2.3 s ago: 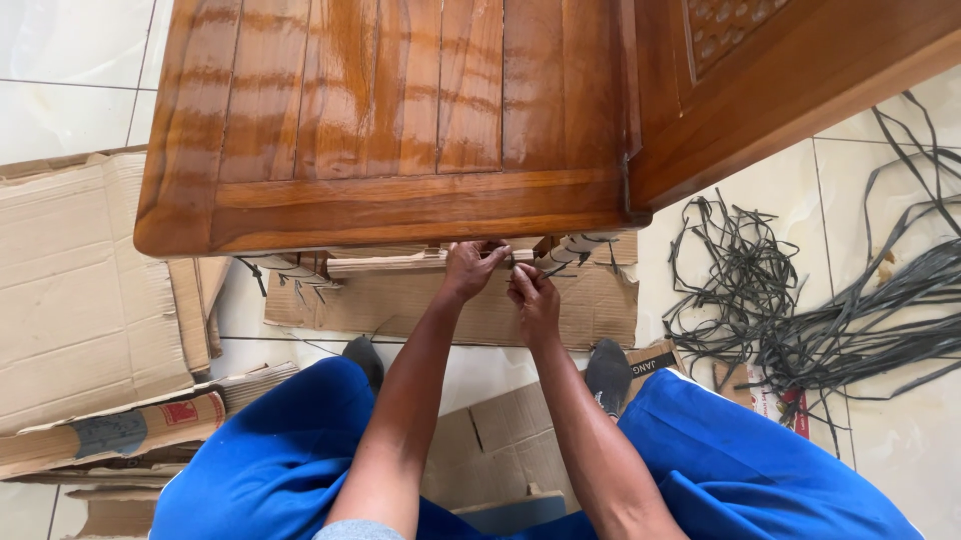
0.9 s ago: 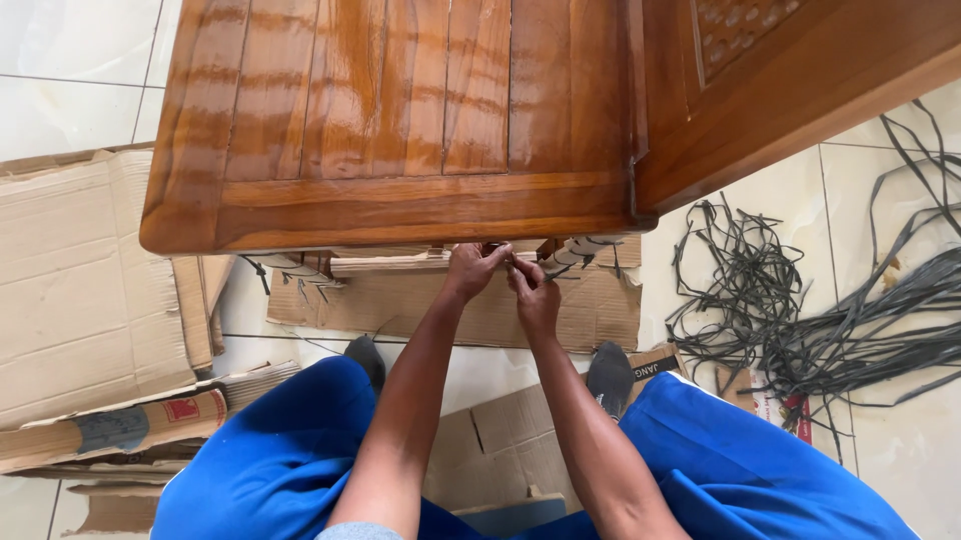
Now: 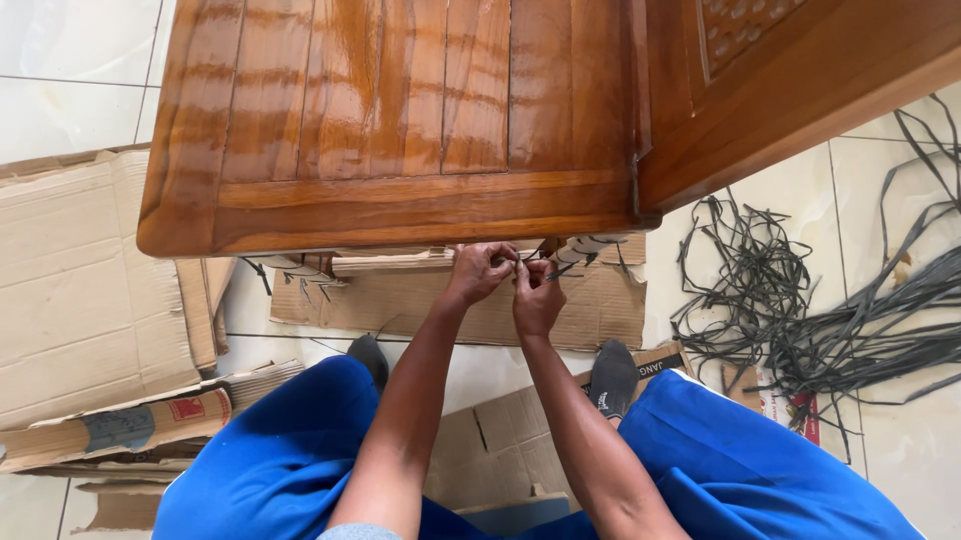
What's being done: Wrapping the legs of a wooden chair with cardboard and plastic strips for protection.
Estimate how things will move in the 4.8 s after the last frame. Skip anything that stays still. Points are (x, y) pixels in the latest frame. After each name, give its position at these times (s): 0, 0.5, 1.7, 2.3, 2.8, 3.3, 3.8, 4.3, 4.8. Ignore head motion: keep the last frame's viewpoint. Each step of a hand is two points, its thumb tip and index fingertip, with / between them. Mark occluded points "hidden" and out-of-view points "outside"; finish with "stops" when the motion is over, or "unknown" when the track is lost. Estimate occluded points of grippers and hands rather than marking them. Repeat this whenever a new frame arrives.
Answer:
black plastic strip: hidden hidden hidden hidden hidden hidden hidden (707, 329) (670, 319)
left hand: (511, 265)/(516, 262) (508, 265)/(513, 261) (510, 263)/(514, 259) (504, 256)/(508, 253) (507, 256)/(509, 253) (511, 268)/(505, 247) (544, 338)/(532, 296) (536, 382)/(540, 353) (541, 375)/(542, 353)
right hand: (521, 263)/(527, 267) (513, 269)/(516, 261) (514, 269)/(514, 263) (513, 281)/(515, 281) (511, 299)/(515, 302) (533, 317)/(535, 322) (620, 319)/(627, 314) (679, 319)/(688, 317) (638, 316)/(634, 308)

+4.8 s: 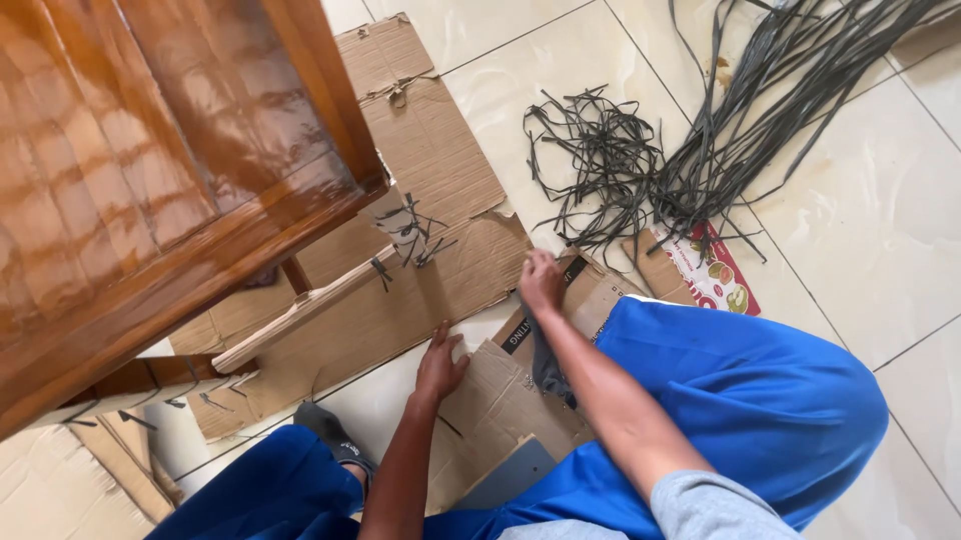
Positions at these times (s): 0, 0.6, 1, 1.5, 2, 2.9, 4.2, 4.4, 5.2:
black plastic strip: (559, 252) (423, 287) (420, 322) (395, 316) (368, 305) (350, 299) (314, 269) (315, 267) (323, 272)
left hand: (467, 359)/(462, 337) (411, 325)/(414, 324) (423, 356)/(429, 356) (342, 309)/(332, 293) (320, 269)/(324, 268) (321, 263)/(322, 266) (298, 276)/(295, 269) (300, 276)/(297, 267) (309, 273)/(307, 271)
right hand: (529, 263)/(525, 257) (419, 353)/(424, 347) (414, 306)/(410, 315) (387, 317)/(389, 313) (355, 299)/(359, 292) (336, 286)/(334, 282) (313, 251)/(326, 263) (323, 247)/(327, 259) (355, 290)/(350, 281)

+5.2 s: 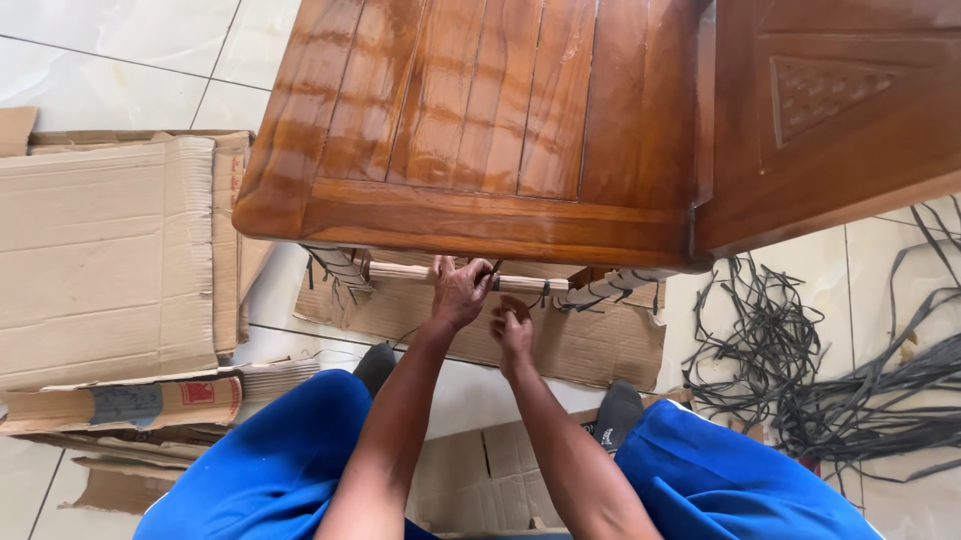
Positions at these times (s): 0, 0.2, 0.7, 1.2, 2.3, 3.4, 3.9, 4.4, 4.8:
left hand: (491, 277)/(490, 275) (491, 276)/(490, 273) (492, 273)/(492, 268) (495, 277)/(499, 270) (494, 285)/(497, 278) (500, 279)/(490, 280) (482, 255)/(480, 262) (478, 254)/(473, 259) (495, 270)/(485, 277)
right hand: (505, 310)/(504, 299) (494, 295)/(505, 288) (490, 301)/(487, 294) (486, 305)/(487, 298) (503, 284)/(510, 283) (507, 280)/(504, 282) (503, 296)/(505, 296) (495, 300)/(495, 301) (500, 287)/(497, 279)

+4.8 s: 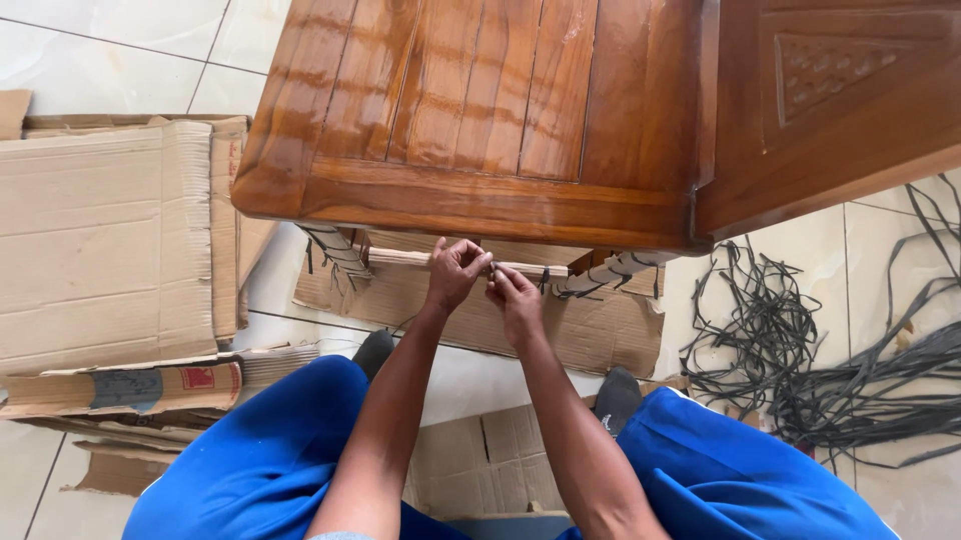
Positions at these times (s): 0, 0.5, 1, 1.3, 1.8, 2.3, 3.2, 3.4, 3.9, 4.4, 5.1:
left hand: (494, 254)/(483, 262) (483, 269)/(494, 260) (487, 274)/(493, 269) (489, 271)/(492, 268) (490, 269)/(492, 266) (488, 268)/(493, 264) (492, 257)/(489, 263) (489, 256)/(486, 261) (491, 257)/(486, 262) (498, 272)/(491, 263) (526, 327)/(509, 285)
right hand: (498, 272)/(495, 263) (494, 269)/(489, 272) (495, 270)/(491, 274) (500, 268)/(505, 270) (492, 275)/(492, 268) (496, 275)/(493, 269) (491, 283)/(493, 279) (487, 291)/(491, 291) (486, 300)/(486, 305) (502, 334)/(500, 336) (530, 370)/(525, 377)

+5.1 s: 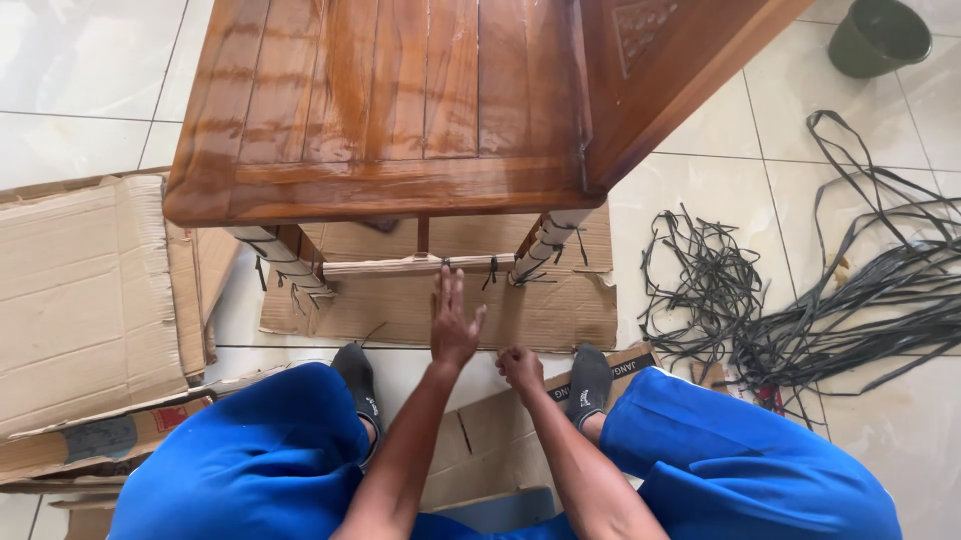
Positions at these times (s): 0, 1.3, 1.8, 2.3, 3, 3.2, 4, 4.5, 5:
black plastic strip: hidden (652, 321) (625, 319) (574, 317) (509, 343) (518, 342) (482, 315) (495, 310) (458, 319)
left hand: (483, 309)/(459, 272) (524, 387)/(522, 357) (520, 388)/(520, 356) (504, 334)/(513, 312) (481, 331)/(480, 322) (471, 325)/(472, 319) (471, 319)/(469, 298) (506, 318)/(516, 328) (451, 294)/(467, 298)
right hand: (500, 354)/(498, 362) (629, 330)/(636, 319) (597, 328)/(594, 311) (505, 330)/(503, 327) (561, 326)/(567, 318) (568, 334)/(575, 337) (502, 304)/(501, 320) (519, 274)/(486, 304) (462, 303)/(457, 299)

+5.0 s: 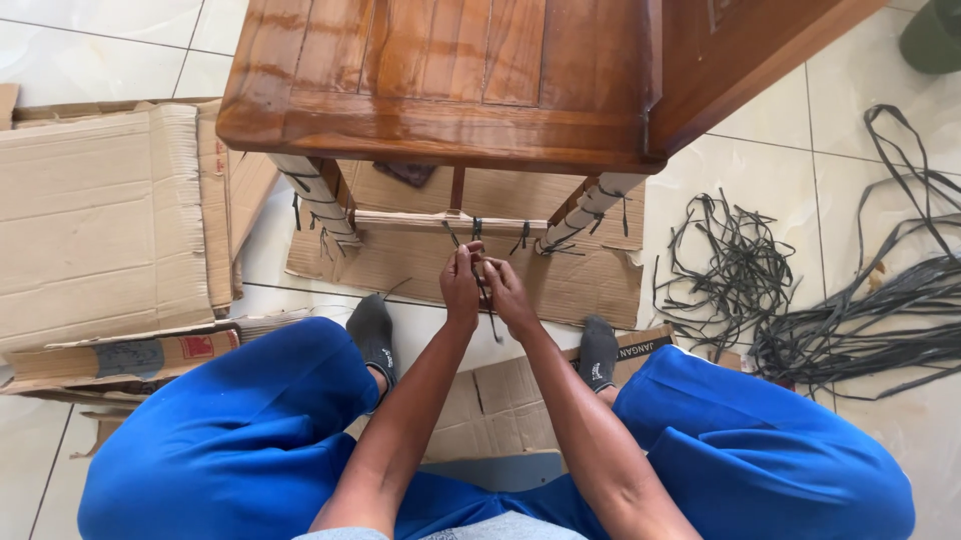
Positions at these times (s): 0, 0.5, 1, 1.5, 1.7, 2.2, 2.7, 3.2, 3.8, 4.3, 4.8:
black plastic strip: (480, 280) (462, 270) (452, 268) (440, 269) (441, 272) (443, 272) (435, 244) (431, 247) (442, 223) (436, 224) (432, 225)
left hand: (476, 254)/(492, 260) (439, 239)/(451, 237) (419, 201)/(424, 197) (426, 206)/(427, 210) (432, 209)/(430, 215) (436, 207)/(436, 207) (434, 205)/(431, 209) (435, 210)/(437, 212) (440, 219)/(441, 217) (440, 226)/(442, 222) (436, 226)/(440, 222)
right hand: (487, 265)/(481, 260) (460, 268)/(460, 273) (453, 271)/(454, 277) (438, 239)/(444, 245) (438, 238)/(446, 242) (439, 243)/(443, 244) (436, 258)/(430, 256) (442, 242)/(428, 241) (428, 232)/(429, 228) (435, 225)/(427, 219) (428, 227)/(424, 220)

